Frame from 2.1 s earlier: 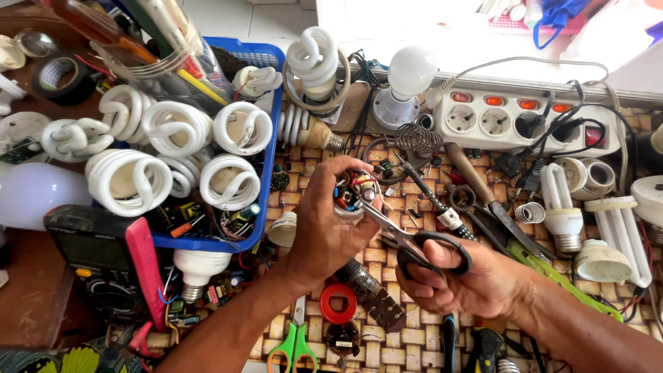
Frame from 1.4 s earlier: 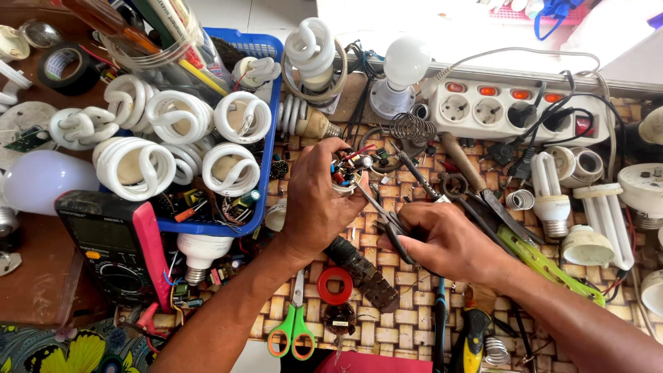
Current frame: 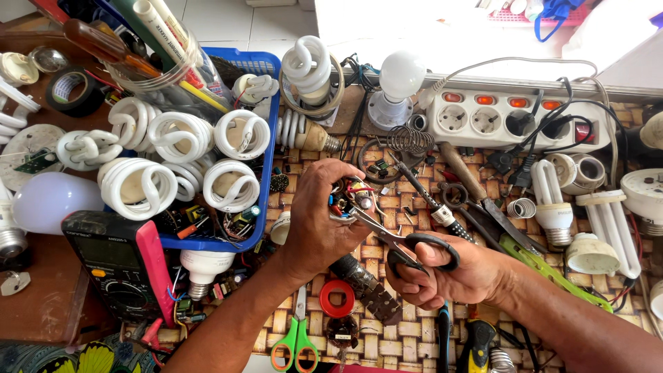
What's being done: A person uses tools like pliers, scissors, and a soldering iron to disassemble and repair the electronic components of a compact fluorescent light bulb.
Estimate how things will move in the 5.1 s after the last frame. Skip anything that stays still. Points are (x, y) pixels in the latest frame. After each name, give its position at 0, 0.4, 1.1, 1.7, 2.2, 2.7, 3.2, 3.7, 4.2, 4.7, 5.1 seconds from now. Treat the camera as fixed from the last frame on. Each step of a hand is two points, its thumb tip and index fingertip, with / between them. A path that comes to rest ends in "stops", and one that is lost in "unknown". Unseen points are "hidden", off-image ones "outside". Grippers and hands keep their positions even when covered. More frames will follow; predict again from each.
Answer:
black-handled scissors: (399, 245) (393, 242) (398, 242) (393, 240) (385, 229) (391, 221) (391, 221) (413, 220) (417, 234) (411, 238) (407, 241)
white spiral fluorescent tube with plastic collar: (343, 214) (341, 210) (348, 215) (345, 209) (341, 196) (340, 194) (348, 211) (349, 218) (342, 223) (352, 227) (356, 216)
small round circuit board with blue capacitors and red wire: (350, 197) (347, 191) (351, 198) (350, 190) (346, 179) (347, 176) (352, 169) (363, 179) (356, 177) (371, 187) (378, 196)
left hand: (368, 201)/(357, 177) (365, 202)/(351, 175) (374, 212)/(357, 177) (366, 202)/(354, 172) (363, 188)/(342, 162) (367, 189)/(345, 165) (346, 181)/(353, 168) (366, 195)/(360, 177) (354, 189)/(352, 174) (372, 200)/(369, 179) (386, 211)/(378, 184)
right hand: (422, 252)/(424, 282) (399, 264)/(416, 274) (414, 255)/(414, 276) (400, 261)/(423, 266) (392, 248)/(419, 247) (400, 239)/(421, 239) (387, 247)/(404, 256) (424, 243)/(448, 243) (425, 261)/(462, 251) (423, 261)/(456, 255) (424, 265)/(442, 258)

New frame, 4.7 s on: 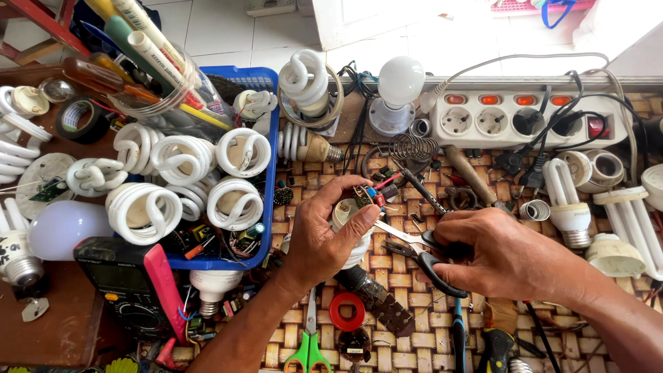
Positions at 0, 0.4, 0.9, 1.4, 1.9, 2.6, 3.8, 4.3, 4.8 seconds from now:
black-handled scissors: (418, 243) (414, 247) (409, 246) (425, 235) (387, 265) (395, 268) stops
white spiral fluorescent tube with plastic collar: (353, 238) (356, 227) (358, 223) (339, 224) (363, 243) (501, 200) (520, 180) stops
small round circuit board with blue capacitors and red wire: (372, 196) (379, 205) (378, 206) (339, 182) (364, 203) (441, 185) (419, 210) (420, 214) (423, 215)
left hand: (373, 210)/(369, 188) (388, 221)/(379, 193) (388, 222)/(376, 192) (337, 189)/(340, 170) (360, 212)/(365, 190) (443, 196)/(437, 168) (401, 214)/(414, 189) (412, 218)/(422, 196) (427, 235)/(424, 195)
right hand: (431, 268)/(465, 261) (432, 272)/(451, 263) (423, 271)/(449, 264) (434, 262)/(448, 246) (393, 279)/(408, 263) (486, 231)/(521, 190) (433, 232)/(435, 220) (428, 233)/(439, 226) (433, 232)/(440, 232)

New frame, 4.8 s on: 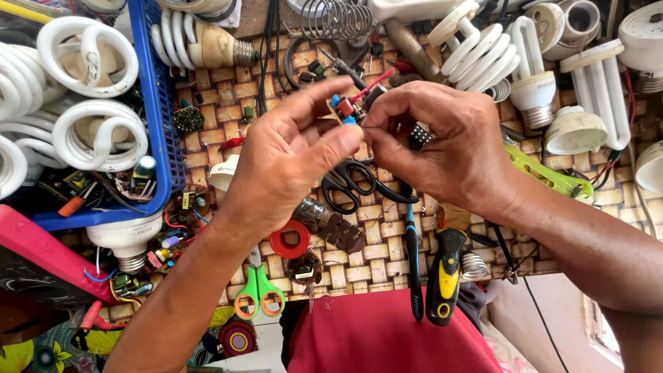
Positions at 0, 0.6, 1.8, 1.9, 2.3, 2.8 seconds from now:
small round circuit board with blue capacitors and red wire: (349, 109) (333, 106) (296, 91) (285, 87) (278, 91) (275, 108)
black-handled needle-nose pliers: (392, 186) (392, 186) (386, 185) (388, 172) (430, 117) (390, 139)
left hand: (355, 133)/(351, 82) (346, 137)/(338, 87) (311, 119)/(288, 70) (304, 115)/(273, 65) (302, 113)/(266, 72) (310, 119)/(264, 92)
right hand: (364, 130)/(373, 127) (395, 113)/(397, 117) (382, 181)/(381, 169) (396, 171)/(380, 151) (443, 123)/(449, 137) (364, 148)/(384, 142)

